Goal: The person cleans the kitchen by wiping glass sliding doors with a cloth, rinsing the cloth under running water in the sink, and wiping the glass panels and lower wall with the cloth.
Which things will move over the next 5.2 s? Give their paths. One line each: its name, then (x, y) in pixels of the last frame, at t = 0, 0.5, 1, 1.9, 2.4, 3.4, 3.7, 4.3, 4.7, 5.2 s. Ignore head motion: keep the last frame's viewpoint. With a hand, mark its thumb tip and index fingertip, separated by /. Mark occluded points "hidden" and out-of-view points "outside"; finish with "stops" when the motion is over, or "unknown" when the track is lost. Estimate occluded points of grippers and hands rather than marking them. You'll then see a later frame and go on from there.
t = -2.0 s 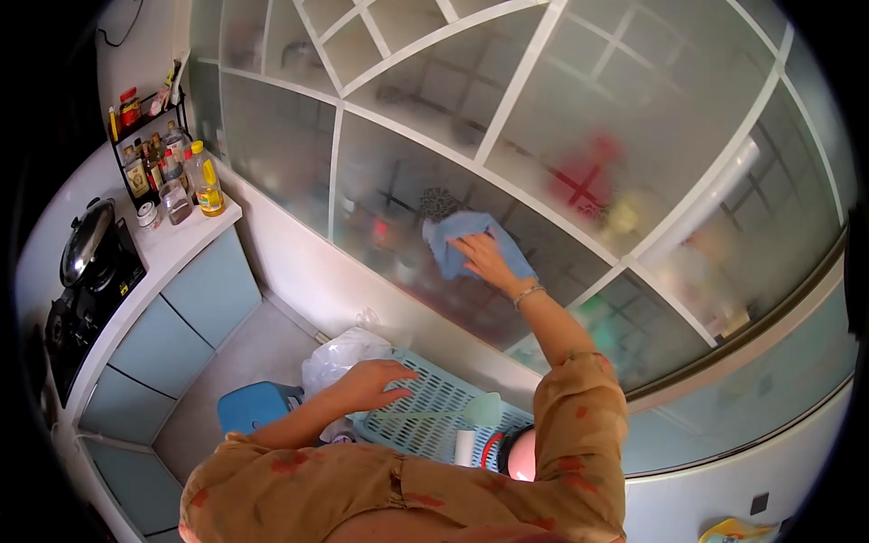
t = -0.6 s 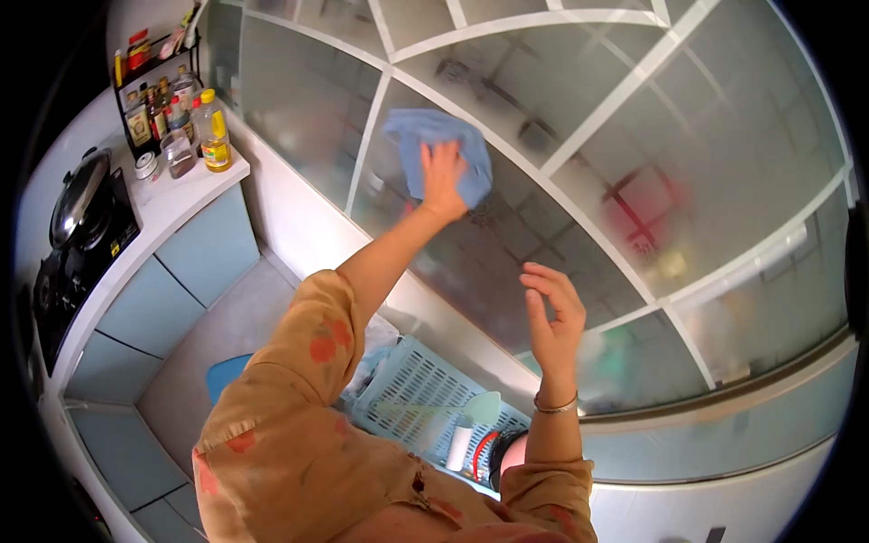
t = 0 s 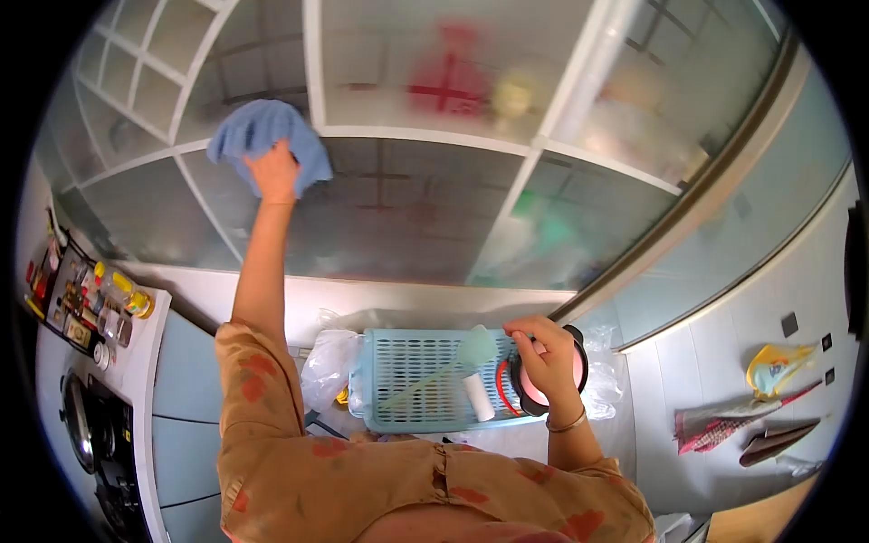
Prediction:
blue cleaning cloth: (269, 143) (608, 162) (574, 261) (564, 268) (616, 236) (547, 150) (515, 235) (510, 197) (457, 287) (408, 122)
left hand: (296, 147)/(288, 127) (613, 196)/(619, 179) (569, 263)/(573, 254) (561, 276)/(562, 268) (617, 251)/(614, 243) (553, 174)/(542, 155) (528, 248)/(533, 230) (497, 199)/(499, 176) (453, 291)/(464, 284) (455, 158)/(451, 125)
right hand: (517, 331)/(512, 324) (629, 364)/(626, 359) (645, 376)/(641, 374) (628, 381)/(625, 379) (629, 389)/(625, 387) (607, 367)/(603, 363) (542, 283)/(537, 275) (526, 189)/(515, 170) (486, 287)/(474, 280) (432, 160)/(422, 129)

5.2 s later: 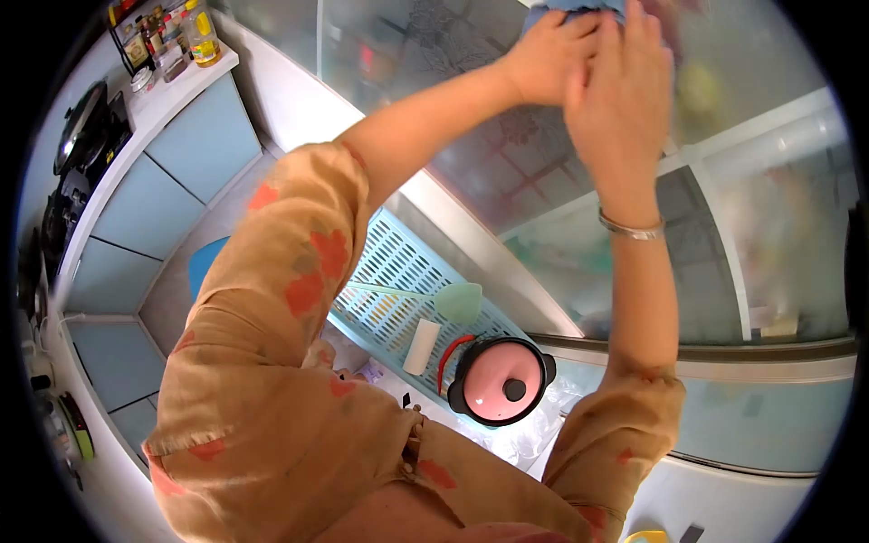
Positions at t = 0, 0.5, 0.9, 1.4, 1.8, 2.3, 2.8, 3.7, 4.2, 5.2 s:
blue cleaning cloth: (581, 16) (452, 185) outside (409, 153) outside (340, 81) (404, 158) (589, 326) (585, 334) (360, 198)
left hand: (598, 95)/(620, 61) (434, 200)/(437, 189) (451, 14)/outside (386, 164)/(394, 156) (311, 118)/(320, 103) (282, 155)/(287, 146) (299, 179)/(306, 173) (456, 288)/(463, 285) (397, 261)/(404, 257) (255, 289)/(259, 278)
right hand: (579, 64)/(595, 22) (441, 195)/(427, 176) outside (399, 156)/(381, 141) outside (334, 86)/(319, 63) (400, 161)/(388, 140) (599, 339)/(608, 326) (595, 322)/(586, 330) (394, 184)/(374, 169)

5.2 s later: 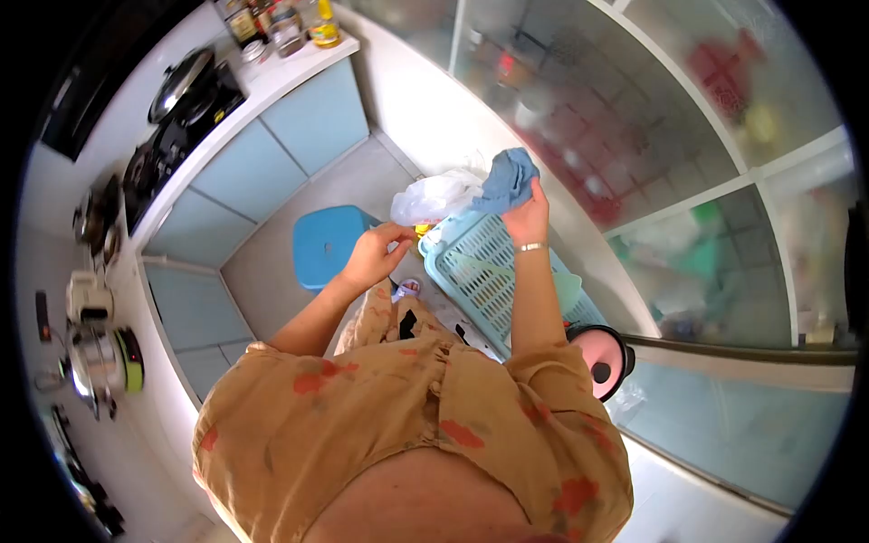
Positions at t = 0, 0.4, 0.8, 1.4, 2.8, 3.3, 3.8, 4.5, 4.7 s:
blue cleaning cloth: (505, 181) (477, 274) (416, 332) (213, 332) (249, 170) (250, 150) (276, 131) (399, 74) (414, 81)
left hand: (408, 241)/(413, 232) (426, 293)/(438, 290) (391, 304)/(419, 302) (187, 325)/(210, 315) (210, 168)/(220, 153) (219, 140)/(228, 130) (234, 116)/(243, 109) (333, 80)/(338, 72) (367, 71)/(371, 58)
right hand: (536, 174)/(519, 159) (506, 255)/(480, 243) (424, 327)/(415, 309) (229, 318)/(232, 311) (265, 158)/(254, 149) (253, 144)/(258, 136) (289, 120)/(287, 113) (407, 76)/(412, 69) (407, 82)/(422, 82)

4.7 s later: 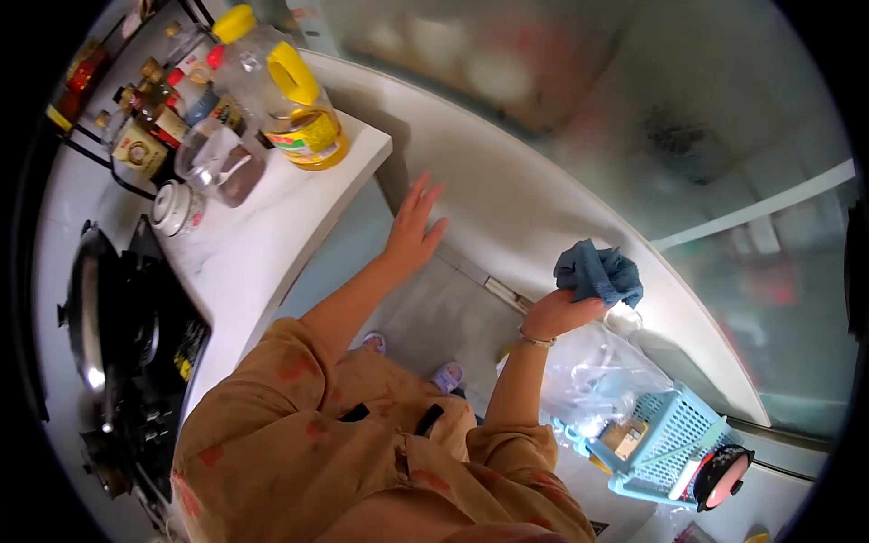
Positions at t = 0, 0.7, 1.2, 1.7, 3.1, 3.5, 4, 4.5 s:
blue cleaning cloth: (597, 274) (512, 155) (402, 165) (410, 176) (620, 312) (686, 319) (664, 331) (595, 293)
left hand: (444, 219)/(445, 186) (451, 171)/(437, 150) (416, 228)/(411, 208) (410, 235)/(412, 217) unknown
right hand: (590, 285)/(608, 271) (474, 157)/(496, 141) (417, 176)/(406, 162) (421, 181)/(411, 171) (638, 307)/(651, 325) (701, 306)/(722, 328) (682, 355)/(665, 339) (601, 280)/(622, 294)

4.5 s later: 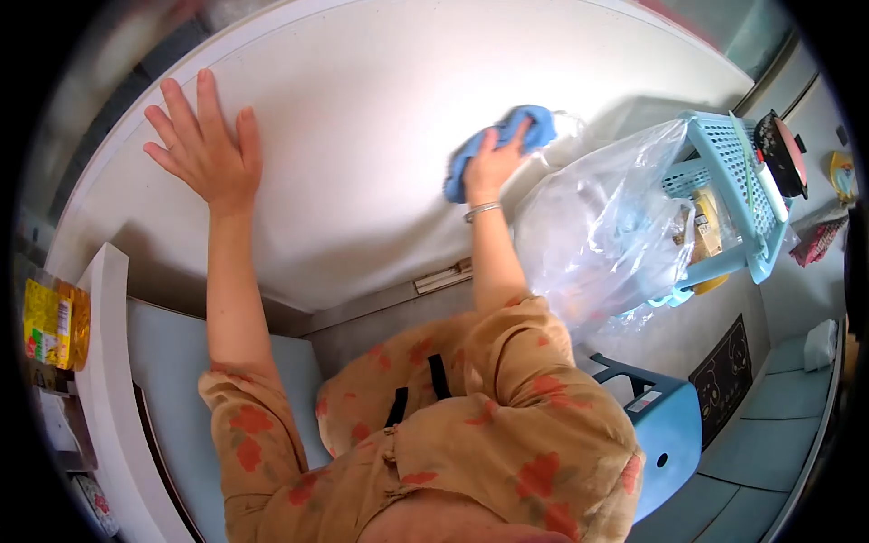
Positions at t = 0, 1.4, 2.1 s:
blue cleaning cloth: (500, 147) (311, 113) (162, 229)
left hand: (250, 100)/(213, 66) (283, 244)/(259, 223) (303, 314)/(289, 306)
right hand: (485, 126)/(523, 115) (267, 151)/(288, 100) (183, 235)/(169, 224)

